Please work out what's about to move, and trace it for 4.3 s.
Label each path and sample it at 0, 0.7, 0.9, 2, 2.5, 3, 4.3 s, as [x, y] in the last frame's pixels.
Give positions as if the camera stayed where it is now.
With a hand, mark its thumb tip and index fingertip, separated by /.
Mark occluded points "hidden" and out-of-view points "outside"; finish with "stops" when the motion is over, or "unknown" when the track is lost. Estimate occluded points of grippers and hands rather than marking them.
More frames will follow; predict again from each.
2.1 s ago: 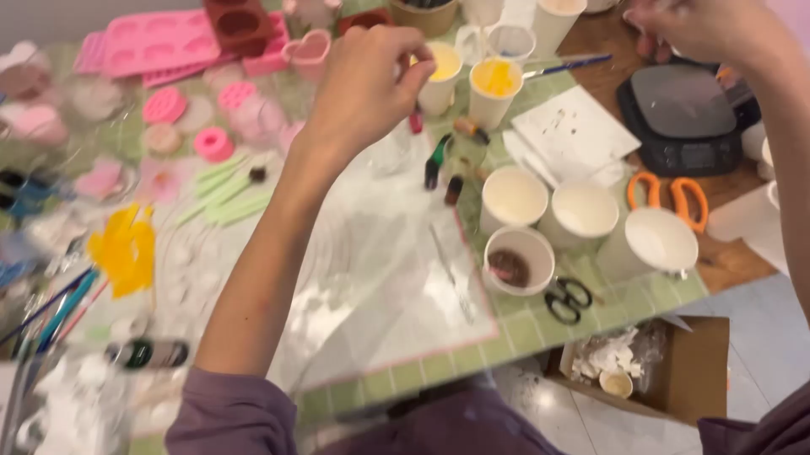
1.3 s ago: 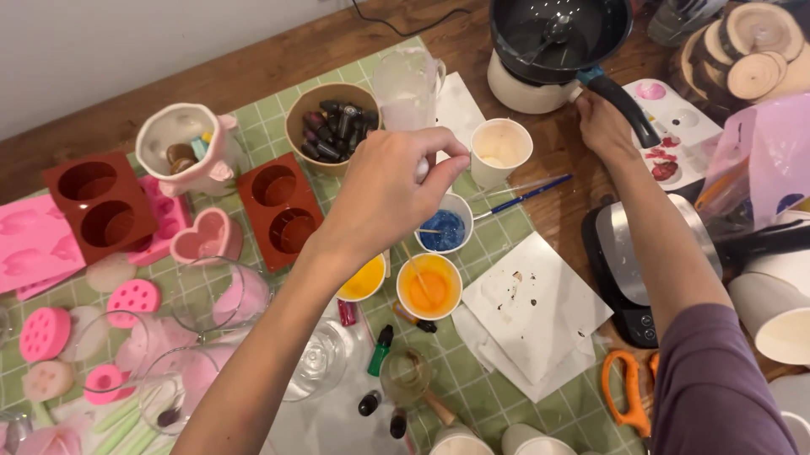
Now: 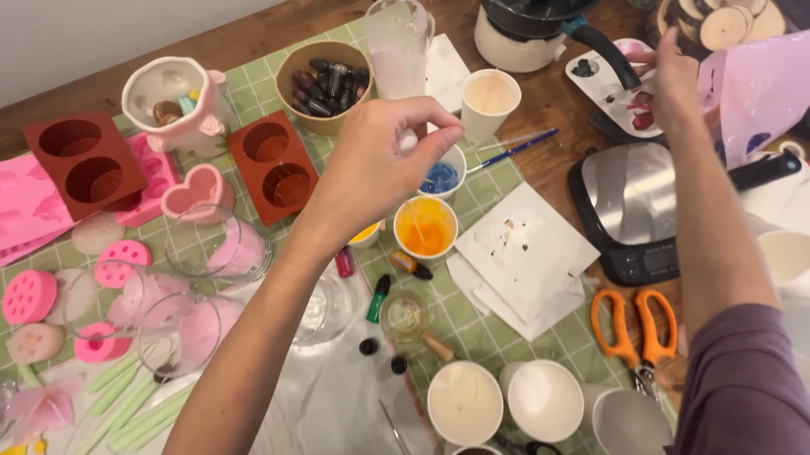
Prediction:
white silicone petal mold, hollow half: [406, 143] [266, 267] [229, 332] [324, 323] [359, 290] [361, 296] [357, 299]
left hand: [453, 134]/[452, 128] [275, 275]/[263, 228] [227, 335]/[231, 301] [283, 432]/[289, 418] [321, 436]/[312, 425] [346, 424]/[337, 427] [342, 412]/[348, 404]

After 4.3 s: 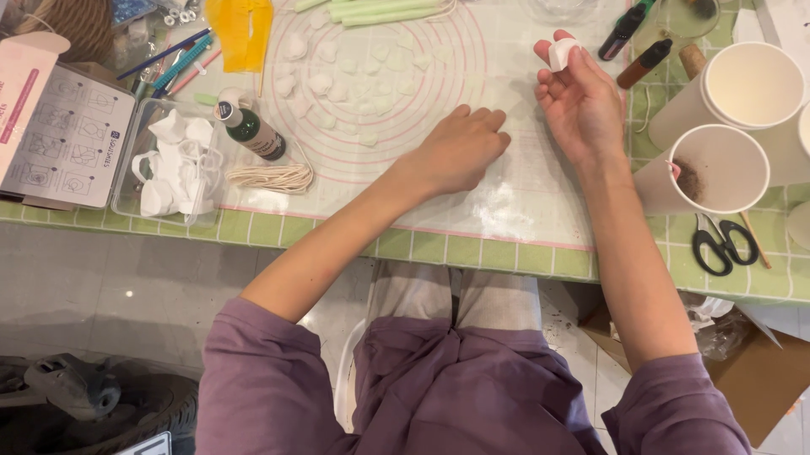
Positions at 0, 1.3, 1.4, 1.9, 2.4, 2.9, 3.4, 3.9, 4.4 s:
white silicone petal mold, hollow half: [562, 53] [557, 60] [552, 61] [529, 79] [530, 77] [529, 72] [540, 68] [540, 71] [563, 61]
white silicone petal mold, press half: hidden hidden hidden hidden hidden [500, 41] [523, 48] [529, 63] [566, 45]
left hand: [478, 158]/[487, 155] [474, 172]/[483, 153] [473, 165]/[477, 157] [525, 67]/[518, 60] [520, 68]/[520, 55] [504, 55]/[519, 21] [526, 63]/[532, 32] [531, 77]/[543, 53] [556, 80]/[561, 21]
right hand: [579, 50]/[561, 33] [575, 55]/[556, 40] [572, 56]/[552, 42] [551, 66]/[523, 54] [541, 72]/[523, 56] [544, 66]/[521, 55] [561, 62]/[535, 50] [557, 65]/[534, 64] [576, 63]/[571, 24]

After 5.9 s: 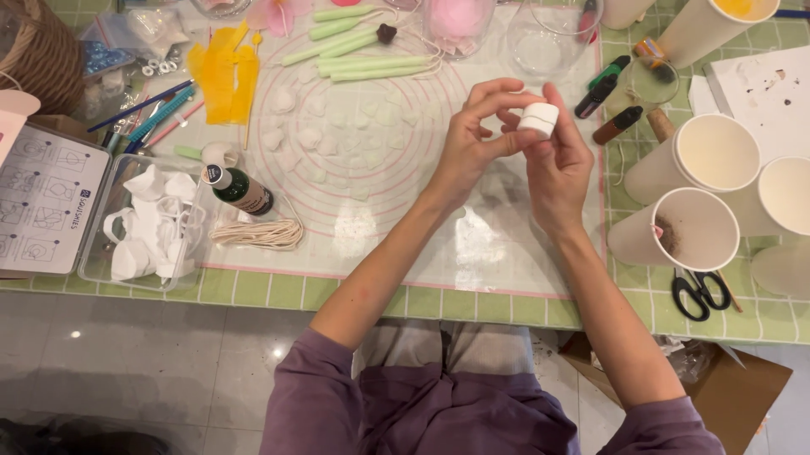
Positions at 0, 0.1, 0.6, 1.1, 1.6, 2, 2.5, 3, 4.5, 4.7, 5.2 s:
white silicone petal mold, hollow half: [537, 126] [538, 127] [536, 131] [528, 124] [533, 117] [540, 133] [513, 134] [520, 139] [521, 146] [513, 132] [519, 136]
white silicone petal mold, press half: [540, 112] [543, 113] [537, 118] [529, 113] [537, 107] [544, 124] [515, 124] [521, 129] [521, 135] [513, 123] [519, 124]
left hand: [530, 137]/[533, 108] [528, 138]/[537, 107] [549, 150]/[555, 102] [538, 128]/[545, 104] [546, 119]/[549, 109] [546, 131]/[544, 128] [524, 126]/[529, 123] [528, 143]/[533, 127] [528, 147]/[533, 135] [519, 137]/[534, 124] [524, 149]/[529, 114]
right hand: [551, 142]/[550, 87] [540, 141]/[542, 98] [530, 139]/[529, 123] [529, 131]/[527, 112] [558, 136]/[589, 84] [550, 136]/[538, 102] [517, 131]/[512, 104] [525, 146]/[527, 99] [526, 148]/[520, 114] [536, 146]/[537, 98] [535, 143]/[527, 110]

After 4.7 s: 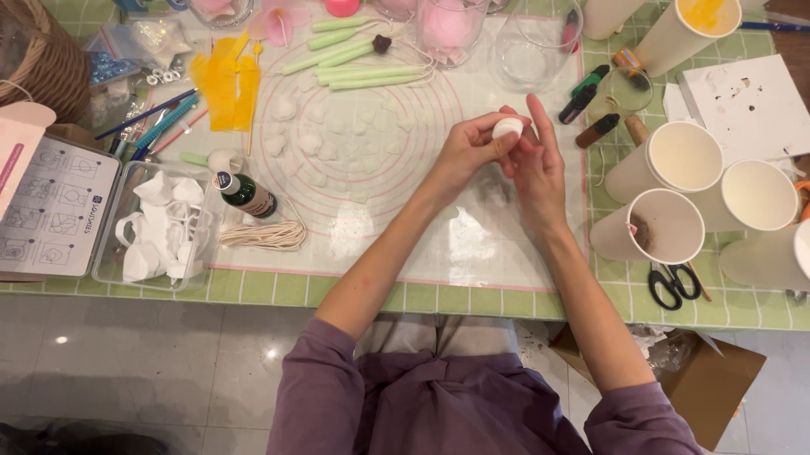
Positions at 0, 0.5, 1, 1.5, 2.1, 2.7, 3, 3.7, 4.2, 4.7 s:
white silicone petal mold, hollow half: [508, 134] [513, 137] [509, 142] [515, 130] [512, 125] [518, 108] [530, 107] [525, 108] stops
white silicone petal mold, press half: [508, 125] [513, 126] [512, 132] [507, 115] [462, 110] hidden hidden hidden hidden hidden
left hand: [514, 138]/[527, 125] [518, 150]/[523, 116] [517, 148]/[522, 126] [514, 121]/[514, 114] [488, 102]/[485, 107] [337, 74]/[325, 76] [340, 76]/[330, 77] [420, 196]/[422, 181] [413, 190]/[420, 173] [419, 197]/[425, 178]
right hand: [530, 147]/[530, 101] [529, 144]/[521, 112] [529, 145]/[521, 113] [524, 135]/[523, 120] [528, 131]/[514, 109] [539, 111]/[521, 91] [545, 107]/[532, 87] [540, 108]/[528, 87] stops

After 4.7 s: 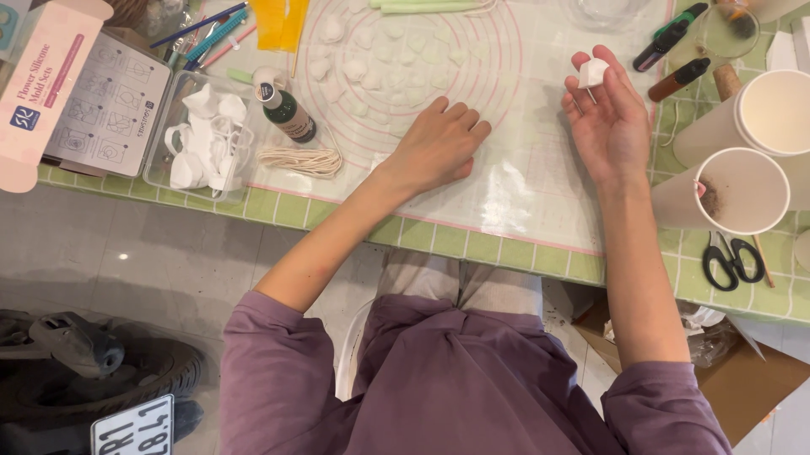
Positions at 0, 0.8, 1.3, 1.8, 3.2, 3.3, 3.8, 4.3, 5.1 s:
white silicone petal mold, hollow half: [591, 72] [588, 72] [582, 72] [557, 79] [545, 87] [547, 85] [545, 89] [535, 98] [552, 92]
left hand: [463, 159]/[472, 138] [459, 158]/[462, 138] [460, 161]/[461, 144] [478, 125]/[475, 122] [521, 102]/[517, 102] [523, 103]/[521, 101] [520, 104]/[517, 105] [514, 107]/[521, 102] [511, 29]/[530, 14]
right hand: [612, 71]/[600, 48] [610, 71]/[596, 46] [605, 72]/[588, 48] [580, 82]/[560, 59] [553, 94]/[537, 70] [554, 94]/[538, 71] [564, 88]/[537, 72] [552, 96]/[533, 80] [576, 87]/[554, 70]

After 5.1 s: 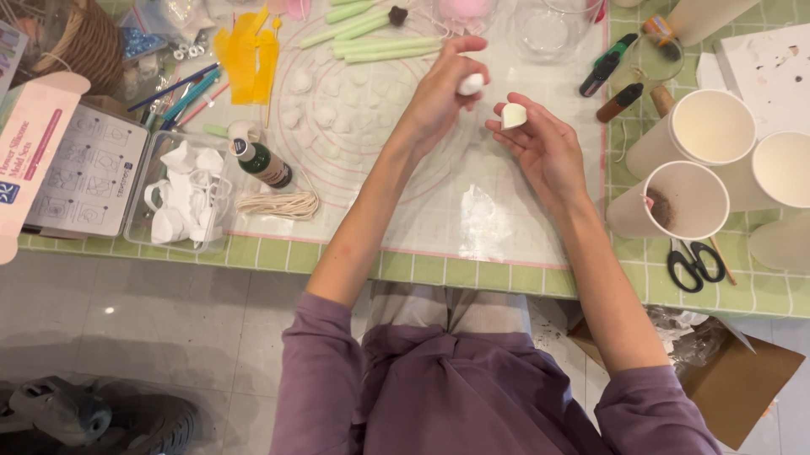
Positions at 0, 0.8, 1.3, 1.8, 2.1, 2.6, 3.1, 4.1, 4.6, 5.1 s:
white silicone petal mold, hollow half: [513, 116] [536, 108] [541, 109] [540, 97] [539, 99] [533, 113] [534, 117] [536, 129] [533, 130] [545, 116]
white silicone petal mold, press half: [471, 85] [536, 99] [536, 100] [521, 87] [527, 97] [537, 101] [540, 106] [540, 118] [535, 120] [550, 106]
left hand: [468, 64]/[483, 50] [537, 116]/[541, 75] [534, 117]/[546, 81] [525, 100]/[521, 77] [537, 114]/[532, 84] [544, 128]/[535, 73] [543, 137]/[552, 95] [534, 134]/[547, 118] [529, 131]/[542, 120] [546, 123]/[560, 97]
right hand: [534, 111]/[512, 96] [558, 105]/[535, 97] [566, 104]/[540, 90] [553, 106]/[546, 84] [549, 109]/[544, 88] [550, 121]/[539, 90] [543, 128]/[552, 105] [533, 143]/[537, 96] [532, 137]/[534, 104] [558, 128]/[573, 74]

